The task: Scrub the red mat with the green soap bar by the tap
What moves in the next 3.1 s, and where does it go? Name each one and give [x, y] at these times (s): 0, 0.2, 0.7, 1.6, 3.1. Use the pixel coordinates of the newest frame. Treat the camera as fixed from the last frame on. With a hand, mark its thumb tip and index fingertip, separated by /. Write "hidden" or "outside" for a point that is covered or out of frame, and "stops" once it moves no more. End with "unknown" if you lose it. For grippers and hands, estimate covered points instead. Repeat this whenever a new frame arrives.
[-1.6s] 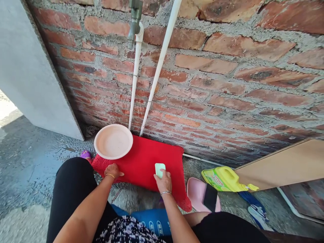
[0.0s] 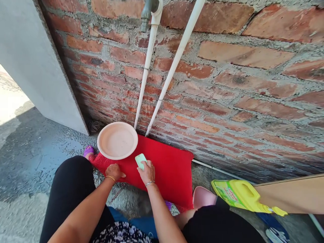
green soap bar: [141, 161] [174, 169] [131, 164] [144, 157] [140, 149]
right hand: [140, 167]/[142, 163] [167, 171]/[171, 171] [133, 170]/[134, 166] [143, 164]/[144, 160] [138, 154]/[140, 151]

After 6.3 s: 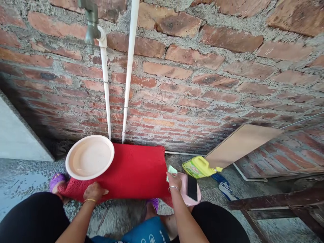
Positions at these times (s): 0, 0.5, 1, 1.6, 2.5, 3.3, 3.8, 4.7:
green soap bar: hidden [130, 172] [143, 170] [170, 180] [166, 179] [146, 167] [140, 173] [116, 156]

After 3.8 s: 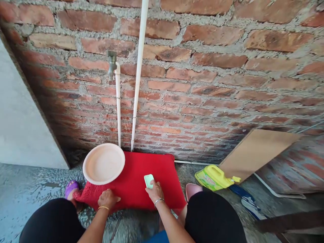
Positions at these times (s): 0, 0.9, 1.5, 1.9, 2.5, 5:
green soap bar: [149, 181] [126, 164] [128, 158] [161, 161] [137, 154] [139, 162]
right hand: [147, 188]/[149, 184] [123, 172]/[125, 167] [126, 164]/[128, 160] [155, 163]/[159, 162] [137, 161]/[137, 156] [137, 167]/[140, 164]

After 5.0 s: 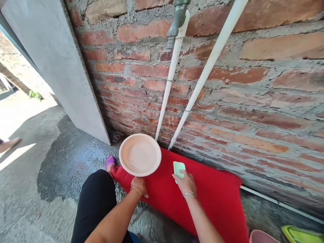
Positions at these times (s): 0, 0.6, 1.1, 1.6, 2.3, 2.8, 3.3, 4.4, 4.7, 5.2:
green soap bar: [179, 169] [257, 215] [166, 161] [256, 205] [168, 180] [244, 225] [215, 214] [222, 231] [143, 191] [209, 223]
left hand: [146, 199]/[143, 184] [145, 199]/[142, 185] [144, 196]/[143, 186] [145, 198]/[143, 186] [145, 198]/[143, 186] [144, 198]/[142, 187] [144, 193]/[140, 181] [137, 182]/[135, 180] [132, 178]/[131, 177] [132, 178]/[131, 176]
right hand: [176, 174]/[180, 172] [243, 210]/[252, 215] [165, 170]/[166, 164] [239, 201]/[247, 203] [166, 191]/[168, 184] [228, 221]/[235, 224] [213, 226]/[217, 221] [203, 230]/[210, 224] [143, 207]/[145, 197] [199, 228]/[205, 227]

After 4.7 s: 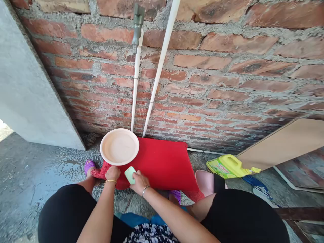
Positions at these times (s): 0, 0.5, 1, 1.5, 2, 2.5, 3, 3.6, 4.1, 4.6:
green soap bar: [131, 175] [176, 174] [135, 162] [195, 172] [160, 176] [180, 166] [172, 162] [164, 156] [190, 159] [143, 147]
left hand: [118, 169]/[117, 170] [119, 169]/[116, 169] [125, 170]/[123, 170] [129, 171]/[126, 171] [136, 180]/[134, 178] [132, 176]/[123, 172] [131, 178]/[124, 173] [129, 178]/[121, 171] [131, 178]/[124, 172] [132, 180]/[125, 172]
right hand: [133, 187]/[133, 179] [172, 181]/[175, 179] [131, 168]/[135, 165] [191, 177]/[194, 175] [173, 177]/[174, 173] [180, 176]/[182, 171] [174, 171]/[173, 165] [167, 164]/[166, 158] [186, 163]/[189, 161] [144, 154]/[144, 149]

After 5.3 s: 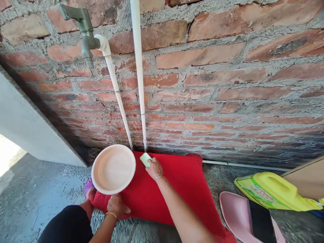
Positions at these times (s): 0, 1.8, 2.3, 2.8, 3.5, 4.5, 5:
green soap bar: [146, 160] hidden hidden [140, 173] [194, 180] [180, 191] [171, 197]

